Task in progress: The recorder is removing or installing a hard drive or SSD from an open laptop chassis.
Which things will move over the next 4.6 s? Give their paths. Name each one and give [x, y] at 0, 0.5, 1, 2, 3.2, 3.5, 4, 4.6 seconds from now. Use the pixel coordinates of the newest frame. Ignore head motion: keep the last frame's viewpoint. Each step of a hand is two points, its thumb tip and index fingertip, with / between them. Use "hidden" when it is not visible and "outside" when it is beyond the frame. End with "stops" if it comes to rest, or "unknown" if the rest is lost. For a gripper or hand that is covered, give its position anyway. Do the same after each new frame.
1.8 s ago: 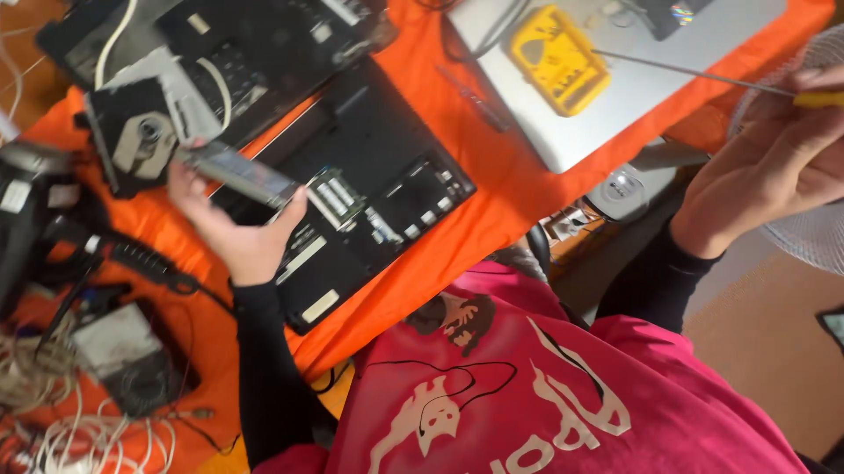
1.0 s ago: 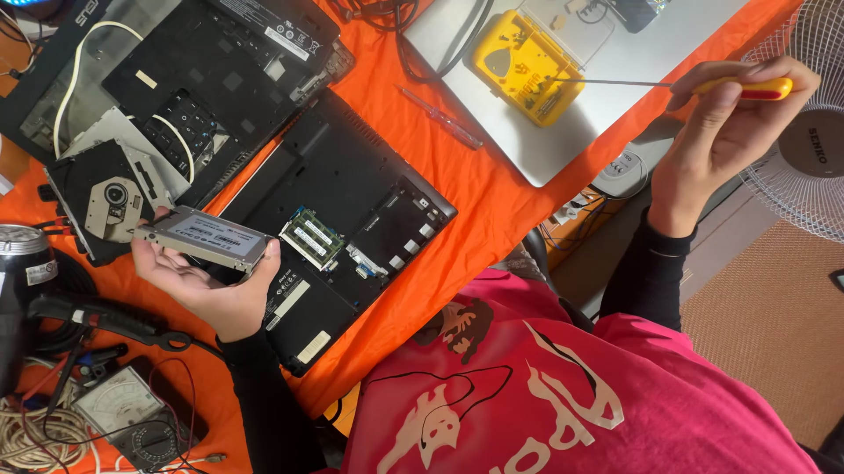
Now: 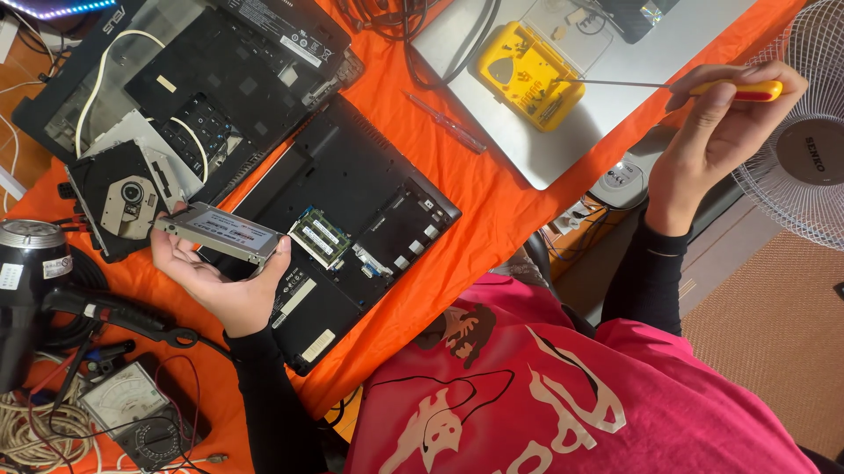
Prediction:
long screwdriver with yellow and red handle: [669, 86] [669, 88] [668, 87] [655, 90] [651, 95] stops
right hand: [721, 79]/[731, 86] [717, 83]/[729, 91] [714, 85]/[728, 89] [697, 91]/[710, 97] [689, 98]/[703, 105] stops

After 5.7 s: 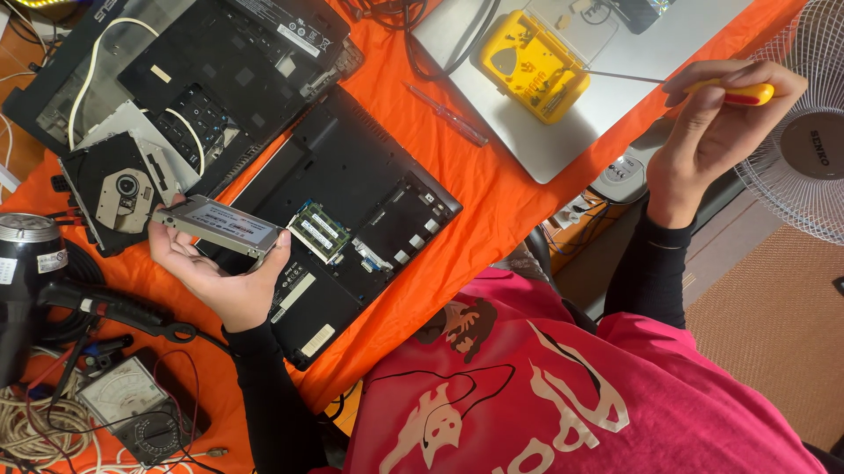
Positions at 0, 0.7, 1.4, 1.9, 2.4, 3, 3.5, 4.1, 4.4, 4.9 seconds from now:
silver SSD in metal caddy: [220, 225] [221, 225] [223, 224] [223, 225] [224, 225] [223, 227] [221, 226] [233, 226] [243, 218] [257, 218]
long screwdriver with yellow and red handle: [670, 82] [670, 80] [667, 83] [670, 81] [668, 75] [669, 73] [668, 71] [696, 53] [687, 25] [501, 67]
left hand: [286, 234]/[165, 217] [288, 235]/[166, 217] [290, 235]/[167, 216] [289, 235]/[167, 217] [290, 236]/[170, 217] [289, 235]/[168, 218] [288, 236]/[167, 219] [291, 232]/[177, 215] [298, 227]/[180, 208] [310, 231]/[193, 219]
right hand: [711, 81]/[726, 89] [712, 77]/[729, 83] [704, 80]/[724, 87] [709, 76]/[727, 84] [709, 68]/[728, 74] [713, 62]/[730, 68] [711, 63]/[730, 66] [755, 54]/[769, 38] [793, 39]/[770, 23] [579, 70]/[582, 37]

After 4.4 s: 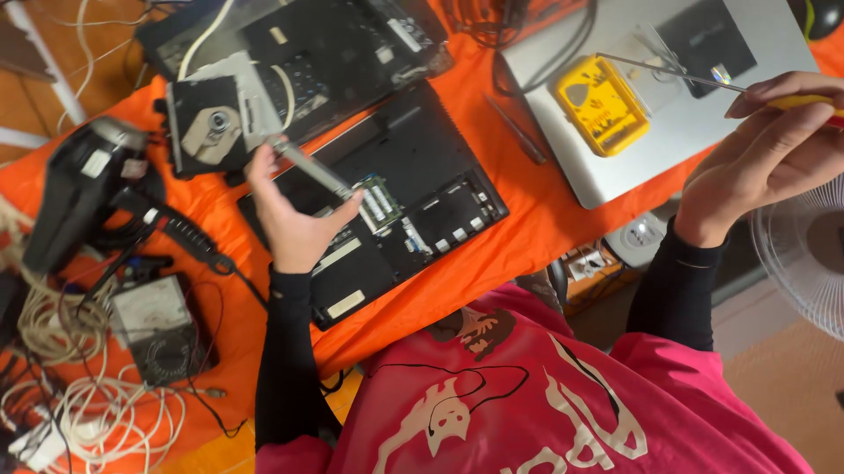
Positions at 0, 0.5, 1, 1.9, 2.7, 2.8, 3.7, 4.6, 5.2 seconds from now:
long screwdriver with yellow and red handle: [732, 88] [584, 81] [487, 131] [472, 148] [469, 148] [468, 147] [337, 146] [297, 213] [288, 229]
right hand: [818, 110]/[799, 98] [652, 91]/[657, 67] [534, 131]/[544, 117] [512, 152]/[533, 132] [512, 151]/[532, 131] [511, 151]/[530, 130] [334, 133]/[335, 87] [299, 215]/[256, 191] [297, 219]/[251, 207]

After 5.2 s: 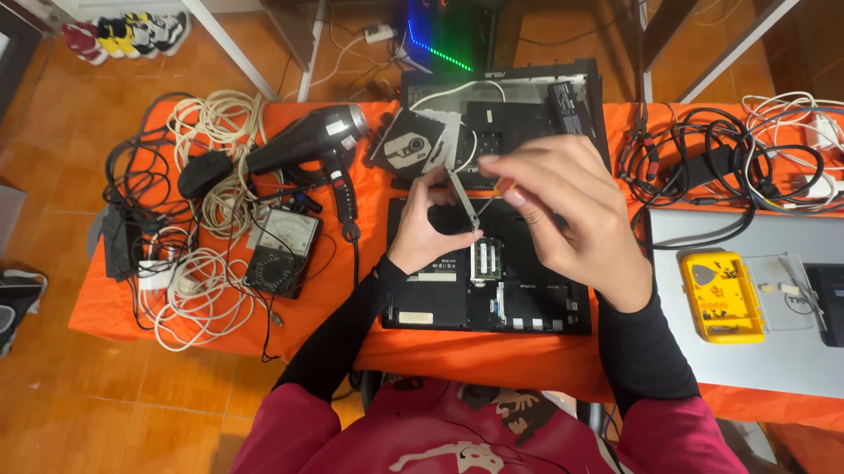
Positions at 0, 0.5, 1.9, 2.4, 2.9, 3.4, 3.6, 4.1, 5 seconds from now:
long screwdriver with yellow and red handle: [498, 194] [508, 185] [500, 186] [501, 189] [506, 199] [513, 189] [520, 183] hidden hidden
left hand: [478, 235]/[443, 168] [479, 237]/[445, 165] [476, 238]/[446, 165] [476, 239]/[447, 166] [475, 243]/[454, 169] [482, 239]/[458, 173] [481, 238]/[459, 168] [466, 229]/[451, 161] [461, 222]/[456, 202]
right hand: [504, 193]/[495, 166] [510, 188]/[507, 160] [505, 192]/[495, 159] [510, 195]/[496, 160] [509, 206]/[500, 175] [510, 192]/[496, 161] [514, 190]/[507, 159] [510, 187]/[503, 150] [527, 213]/[486, 174]

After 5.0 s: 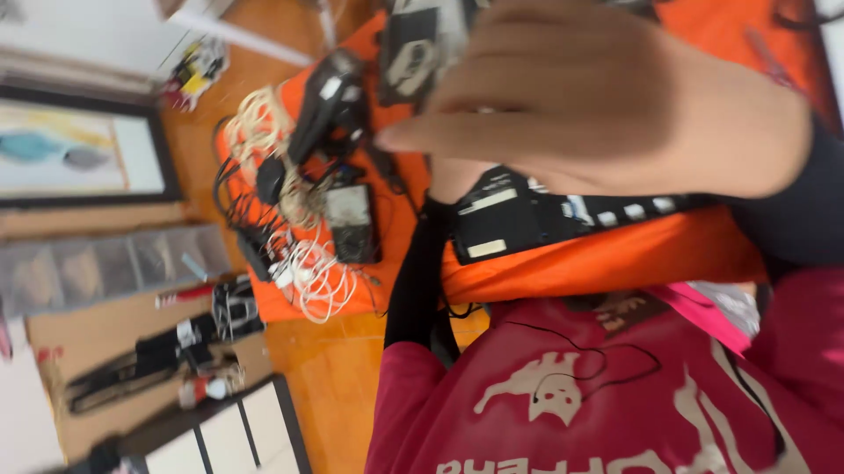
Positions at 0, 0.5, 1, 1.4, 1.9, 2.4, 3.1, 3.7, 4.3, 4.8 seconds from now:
silver SSD in metal caddy: [487, 104] [489, 98] [502, 84] [503, 104] [505, 106] [497, 106] stops
long screwdriver with yellow and red handle: hidden hidden hidden [480, 126] [478, 120] [476, 110] [495, 99] [487, 99] [474, 102] [473, 118]
left hand: [505, 130]/[490, 111] [517, 142]/[456, 66] [522, 138]/[480, 60] [527, 148]/[477, 70] [533, 150]/[476, 76] [531, 142]/[461, 80] [530, 148]/[457, 85] [529, 151]/[465, 85] stops
right hand: [495, 156]/[398, 142] [463, 137]/[440, 111] [485, 144]/[453, 106] [482, 134]/[453, 98] [486, 112]/[453, 83] [479, 118]/[465, 81] [500, 91]/[491, 64] [484, 101]/[456, 62] [482, 112]/[445, 66] [475, 130]/[451, 94]

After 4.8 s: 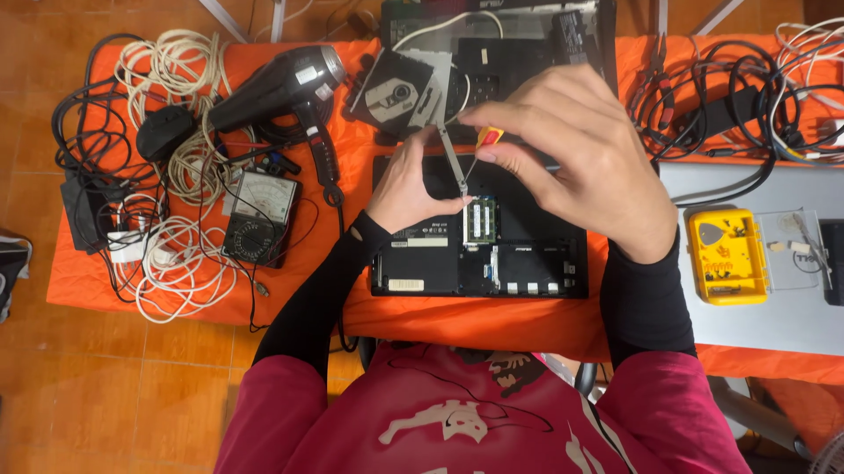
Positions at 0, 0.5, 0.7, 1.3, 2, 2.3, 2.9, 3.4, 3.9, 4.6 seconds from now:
right hand: [478, 153]/[474, 115] [496, 154]/[479, 124] [474, 162]/[467, 127] [475, 152]/[456, 113] [464, 164]/[456, 132] [470, 152]/[453, 119] [468, 153]/[455, 127] [483, 146]/[455, 115] [474, 149]/[454, 122] [467, 157]/[453, 127]

